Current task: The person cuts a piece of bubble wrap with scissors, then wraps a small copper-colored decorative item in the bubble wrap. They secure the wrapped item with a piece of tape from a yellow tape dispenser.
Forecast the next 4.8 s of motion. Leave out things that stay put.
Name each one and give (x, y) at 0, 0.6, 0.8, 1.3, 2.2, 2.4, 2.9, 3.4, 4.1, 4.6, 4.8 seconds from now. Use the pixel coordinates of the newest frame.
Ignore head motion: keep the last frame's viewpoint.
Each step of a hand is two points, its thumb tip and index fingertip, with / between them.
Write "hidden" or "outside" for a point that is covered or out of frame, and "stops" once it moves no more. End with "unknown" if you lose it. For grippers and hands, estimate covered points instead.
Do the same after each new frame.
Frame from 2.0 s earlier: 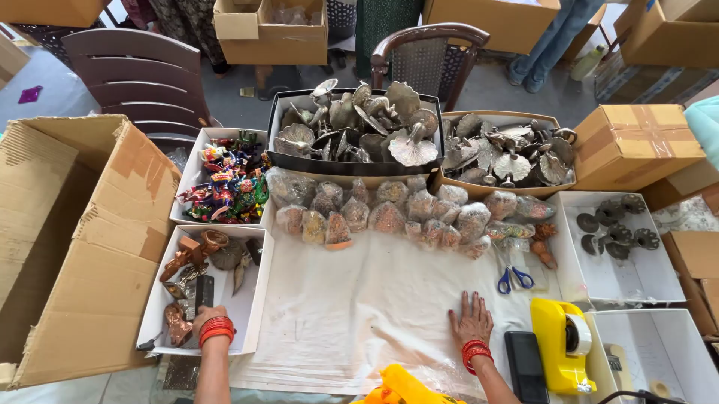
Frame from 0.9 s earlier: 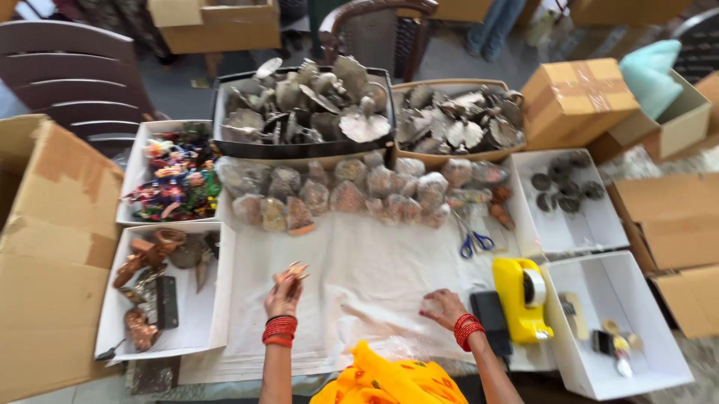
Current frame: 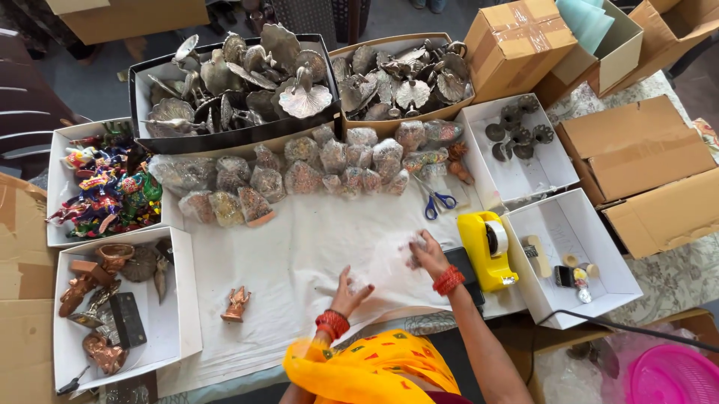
clear bubble wrap sheet: (388, 267) (349, 238) (348, 231) (294, 221) (336, 235) (333, 233) (321, 212) (321, 232) (339, 245) stops
left hand: (366, 287)/(348, 270) (303, 239)/(296, 236) (311, 246)/(301, 242) (323, 253)/(322, 250) (304, 268)/(295, 265) (297, 259)/(291, 258) (273, 238)/(276, 242) (323, 259)/(304, 256) (304, 277)/(311, 269) (336, 272)/(308, 264) (337, 268)/(329, 262)
right hand: (410, 243)/(411, 238) (395, 223)/(395, 208) (407, 201)/(405, 195) (372, 226)/(364, 225) (373, 215)/(364, 210) (372, 219)/(366, 216) (380, 225)/(379, 218) (384, 254)/(381, 238) (390, 271)/(399, 241) (353, 276)/(351, 260) (353, 274)/(357, 256)

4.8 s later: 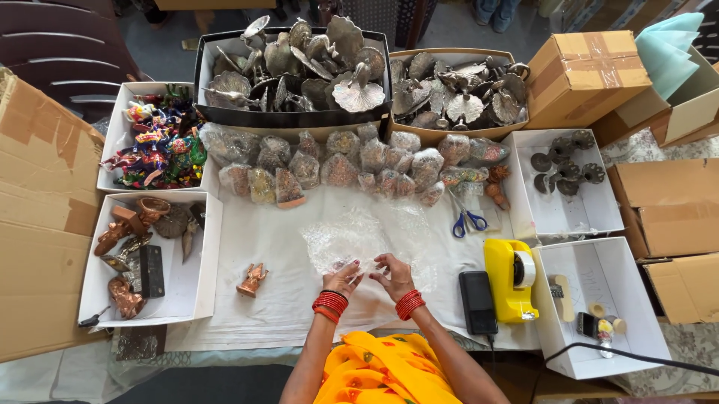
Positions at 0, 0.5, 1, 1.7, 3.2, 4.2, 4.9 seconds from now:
clear bubble wrap sheet: (362, 241) (321, 238) (325, 247) (306, 230) (326, 239) (330, 266) (342, 267)
left hand: (355, 267)/(348, 259) (366, 263)/(362, 251) (371, 247)/(368, 245) (353, 239)/(348, 239) (375, 251)/(370, 248) (367, 252)/(372, 249) (373, 269)/(374, 249)
right hand: (370, 276)/(377, 259) (380, 263)/(384, 250) (380, 265)/(383, 245) (379, 273)/(377, 254) (388, 250)/(388, 248) (394, 271)/(392, 273) (398, 274)/(400, 269)

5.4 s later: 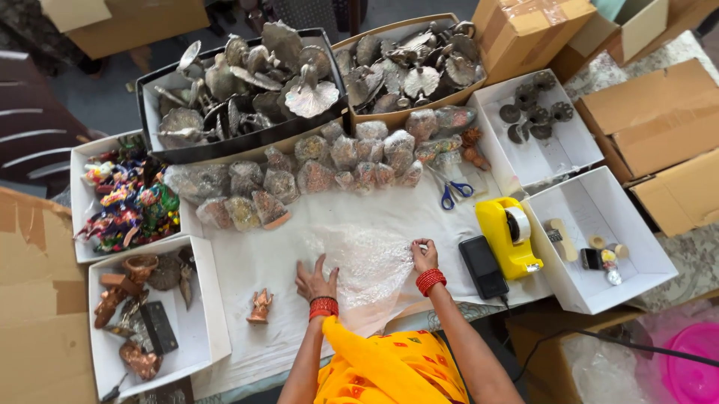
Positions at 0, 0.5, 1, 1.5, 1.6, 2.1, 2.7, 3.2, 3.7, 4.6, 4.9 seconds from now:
clear bubble wrap sheet: (365, 267) (364, 264) (351, 254) (333, 229) (334, 219) (343, 242) (360, 257) (356, 260) (355, 268) (373, 250) (370, 246)
left hand: (336, 268)/(325, 255) (347, 261)/(338, 241) (314, 233)/(312, 230) (304, 241)/(303, 213) (297, 233)/(298, 199) (331, 275)/(332, 274) (368, 291)/(365, 289) (353, 248)/(344, 235) (357, 255)/(364, 246) (390, 234)/(388, 226) (388, 222)/(386, 218)
right hand: (413, 242)/(415, 241) (415, 235)/(419, 237) (401, 233)/(406, 226) (386, 233)/(379, 218) (384, 235)/(378, 215) (390, 214)/(388, 209) (414, 224)/(399, 223) (392, 235)/(387, 226) (381, 233)/(373, 227) (396, 230)/(388, 225) (408, 217)/(407, 211)

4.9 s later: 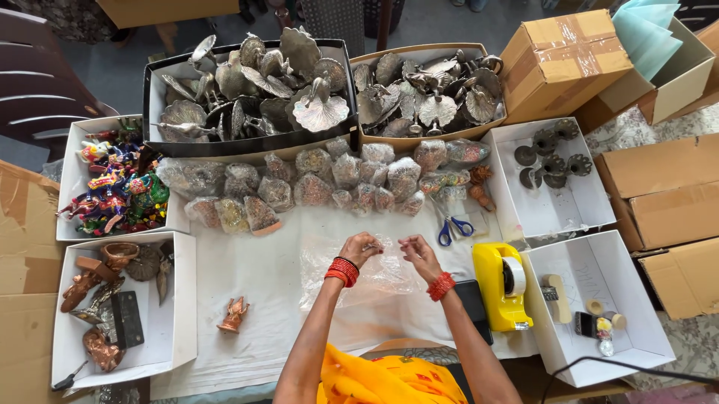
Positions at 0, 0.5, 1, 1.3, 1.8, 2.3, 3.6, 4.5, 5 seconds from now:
clear bubble wrap sheet: (359, 273) (352, 269) (345, 267) (348, 271) (358, 264) (358, 268) (356, 267) (355, 281) (362, 281)
left hand: (381, 251)/(380, 247) (378, 244)/(376, 242) (378, 242)/(379, 237) (386, 244)/(386, 231) (345, 304)/(339, 289) (337, 301)/(340, 296) (311, 249)/(309, 253) (353, 317)/(335, 285) (351, 280)/(351, 255)
right hand: (403, 249)/(403, 243) (392, 283)/(399, 270) (376, 307)/(390, 299) (396, 284)/(399, 296) (400, 272)/(408, 295) (402, 258)/(414, 275) (402, 242)/(405, 247) (379, 273)/(381, 246) (372, 306)/(365, 283)

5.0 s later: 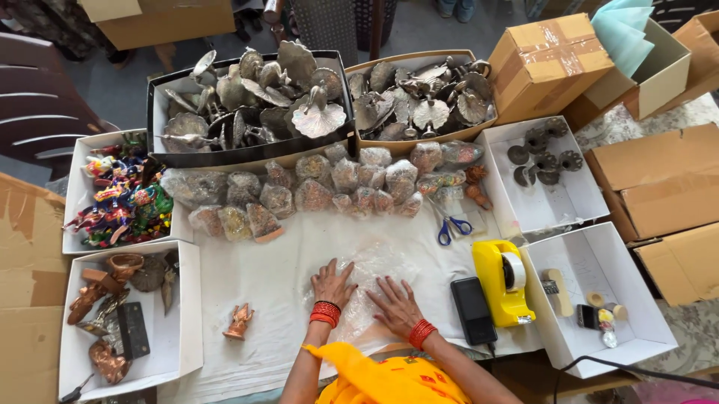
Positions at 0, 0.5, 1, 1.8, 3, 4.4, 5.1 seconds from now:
clear bubble wrap sheet: (365, 286) (356, 273) (353, 277) (341, 280) stops
blue-handled scissors: (449, 223) (449, 223) (451, 225) (443, 253) (429, 334) (411, 309) (417, 319)
left hand: (355, 286)/(353, 261) (355, 308)/(341, 292) (390, 314)/(379, 280) (383, 305)/(373, 271) (392, 299)/(390, 297) (388, 305)/(394, 302) (385, 314)/(391, 314)
right hand: (375, 311)/(368, 288) (387, 264)/(371, 252) (451, 239)/(443, 229) (448, 261)/(452, 252) (434, 332)/(426, 355) (412, 321)/(416, 320) (423, 336)/(418, 330)

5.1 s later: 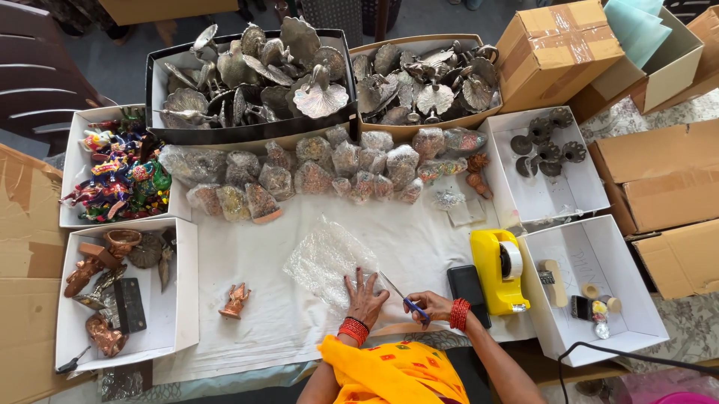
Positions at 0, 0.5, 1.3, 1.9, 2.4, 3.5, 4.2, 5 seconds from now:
clear bubble wrap sheet: (331, 264) (333, 265) (331, 261) (334, 263) (332, 261) (336, 265) (328, 262) (316, 268)
blue-handled scissors: (407, 301) (406, 300) (405, 294) (406, 299) (405, 300) (412, 306) (414, 302) (392, 284)
left hand: (376, 296)/(382, 296) (375, 296)/(382, 296) (376, 296)/(382, 297) (378, 296)/(378, 296) (385, 293)/(378, 294) (382, 281)/(381, 281) (375, 289)/(378, 275) (376, 283)/(376, 270)
right hand: (412, 318)/(408, 312) (407, 314)/(403, 313) (403, 309)/(407, 309) (401, 310)/(397, 310) (407, 313)/(403, 315) (414, 305)/(410, 325) (418, 303)/(411, 320) (392, 286)/(390, 300)

